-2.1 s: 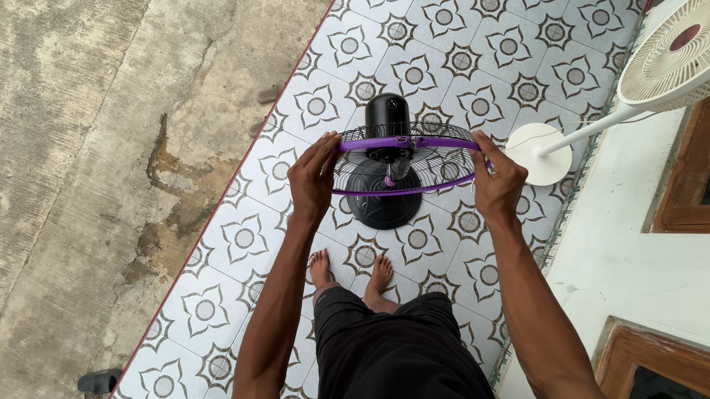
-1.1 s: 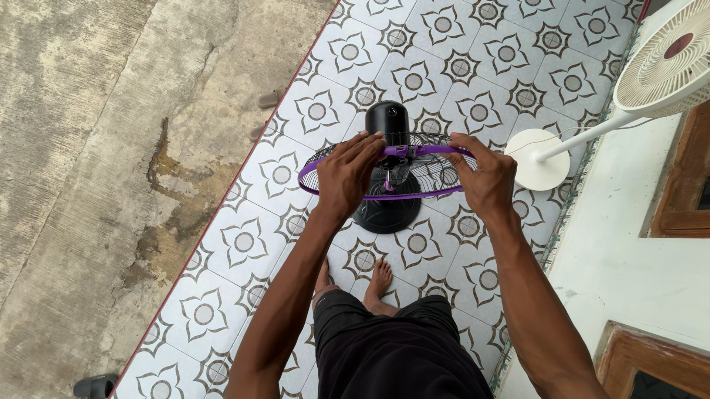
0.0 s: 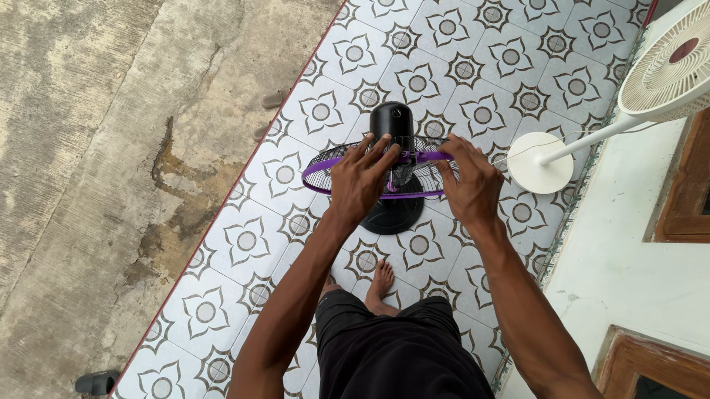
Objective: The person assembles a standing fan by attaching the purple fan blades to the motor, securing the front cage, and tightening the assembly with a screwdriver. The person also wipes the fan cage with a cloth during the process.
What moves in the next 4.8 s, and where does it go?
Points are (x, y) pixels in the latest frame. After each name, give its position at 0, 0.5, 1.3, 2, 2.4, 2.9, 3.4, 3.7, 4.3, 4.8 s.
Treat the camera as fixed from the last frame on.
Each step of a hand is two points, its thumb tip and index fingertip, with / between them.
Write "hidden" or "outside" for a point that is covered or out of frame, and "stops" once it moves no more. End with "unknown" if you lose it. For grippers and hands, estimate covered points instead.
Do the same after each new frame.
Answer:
black standing fan with purple-rimmed cage: (393, 165) (396, 166) (394, 169) (392, 167) (390, 169) (390, 171) (391, 174) (391, 172) (393, 171) (396, 180)
left hand: (386, 164)/(396, 147) (389, 167)/(398, 147) (394, 163)/(397, 152) (391, 167)/(391, 155) (353, 168)/(357, 148) (303, 177)/(302, 162) (302, 191)/(299, 179) (305, 185)/(298, 180) (306, 178)/(303, 172) (323, 206)/(312, 196)
right hand: (435, 159)/(443, 147) (429, 166)/(440, 142) (427, 165)/(448, 160) (436, 169)/(441, 139) (444, 179)/(452, 157) (477, 186)/(480, 165) (478, 191)/(485, 178) (476, 191)/(480, 184) (477, 186)/(482, 187) (474, 206)/(489, 196)

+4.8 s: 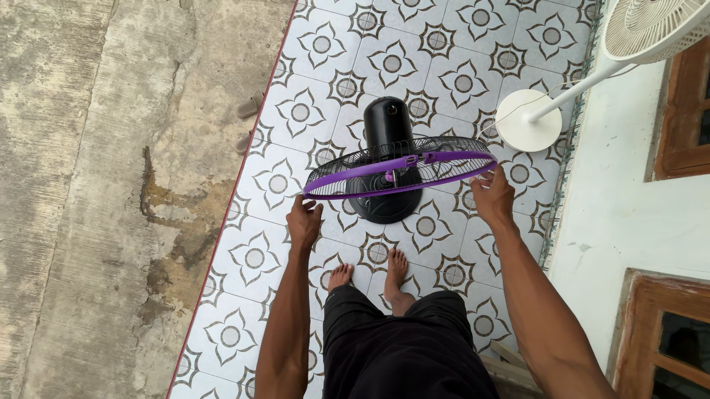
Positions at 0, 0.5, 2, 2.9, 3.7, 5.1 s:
black standing fan with purple-rimmed cage: (392, 164) (402, 176) stops
left hand: (320, 205)/(308, 196) (359, 253)/(356, 241) outside outside outside outside
right hand: (472, 179)/(486, 166) (460, 269)/(467, 262) outside outside outside outside

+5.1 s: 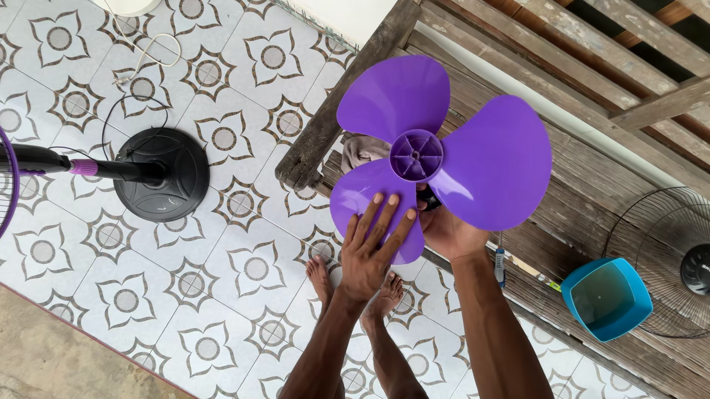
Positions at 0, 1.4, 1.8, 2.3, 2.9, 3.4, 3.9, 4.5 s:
black standing fan with purple-rimmed cage: (89, 168) (89, 168) (89, 168) (89, 168) (69, 141) (93, 140) (97, 134) (65, 148)
purple three-blade fan propeller: (416, 155) (42, 210) (7, 173) outside outside outside outside outside
small black blade cap nut: (428, 197) (52, 213) hidden hidden hidden hidden outside (52, 161)
left hand: (396, 236)/(411, 210) (52, 273)/(45, 251) (12, 240)/outside outside outside outside outside outside
right hand: (479, 174)/(430, 173) (17, 236)/(34, 181) (23, 185)/(34, 172) (21, 173)/(37, 166) outside outside outside (47, 139)/(49, 144)

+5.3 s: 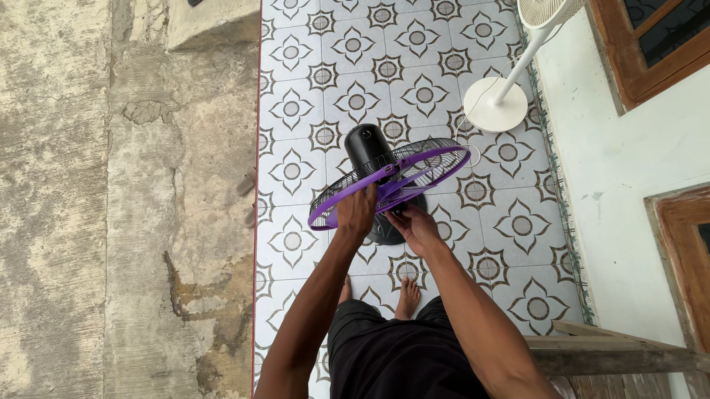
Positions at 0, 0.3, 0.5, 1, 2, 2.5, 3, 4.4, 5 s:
black standing fan with purple-rimmed cage: (383, 178) (383, 182) (384, 182) (385, 181) (387, 182) (388, 184) (389, 186) (396, 191) (397, 192)
left hand: (368, 200)/(368, 184) (364, 202)/(366, 195) (367, 200)/(369, 190) (369, 198)/(370, 194) (369, 198)/(370, 188) (368, 199)/(371, 192) (369, 204)/(371, 196) (371, 213)/(374, 206) (377, 215)/(377, 205)
right hand: (403, 210)/(398, 205) (400, 211)/(400, 206) (398, 210)/(400, 204) (405, 206)/(408, 201) (399, 209)/(399, 205) (400, 208)/(396, 206) (399, 209)/(397, 210) (419, 207)/(395, 221) (410, 193)/(399, 212)

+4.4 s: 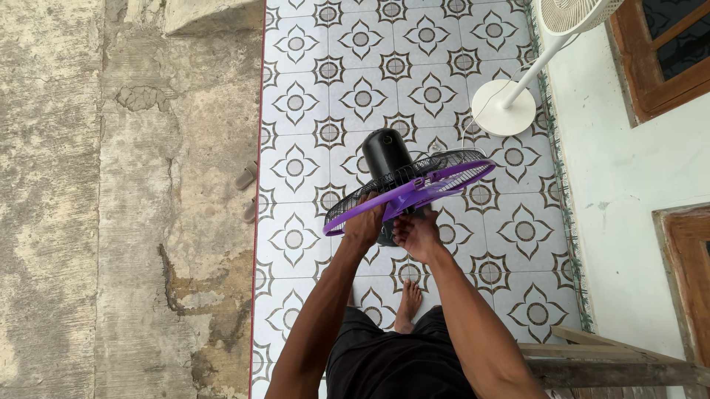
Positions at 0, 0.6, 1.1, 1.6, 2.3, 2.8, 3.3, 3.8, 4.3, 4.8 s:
left hand: (378, 211)/(380, 203) (383, 212)/(383, 202) (391, 206)/(391, 195) (383, 210)/(384, 202) (381, 207)/(378, 204) (380, 211)/(380, 197) (382, 216)/(379, 195) (375, 211)/(377, 192) stops
right hand: (426, 204)/(403, 219) (418, 191)/(407, 210) (419, 196)/(412, 201) (419, 201)/(413, 203) (414, 207)/(417, 205) (413, 208)/(408, 207) (409, 210)/(405, 210) (410, 208)/(409, 204) (401, 209)/(411, 204) (402, 202)/(405, 203)

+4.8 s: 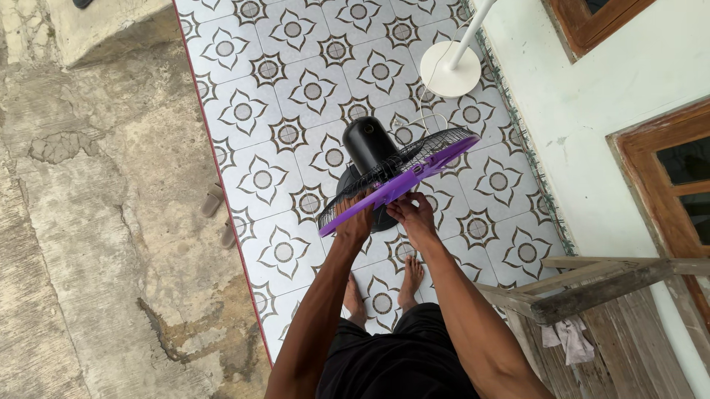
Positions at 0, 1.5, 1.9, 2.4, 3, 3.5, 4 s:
black standing fan with purple-rimmed cage: (387, 175) (389, 181) (392, 180) (385, 182) (416, 167) (458, 197) (454, 211)
purple three-blade fan propeller: (395, 188) (392, 195) (394, 194) (392, 193) (417, 180) (454, 209) (447, 223)
small black blade cap nut: hidden hidden hidden hidden (418, 193) (444, 223) (440, 233)
left hand: (369, 205)/(369, 187) (366, 201)/(369, 189) (366, 198)/(369, 187) (369, 197)/(374, 179) (396, 184)/(410, 168) (424, 205)/(444, 195) (421, 218)/(441, 204)
right hand: (399, 196)/(401, 196) (397, 202)/(396, 201) (402, 196)/(392, 204) (415, 197)/(399, 200) (426, 195)/(427, 195) (449, 227)/(447, 231) (450, 241)/(446, 237)

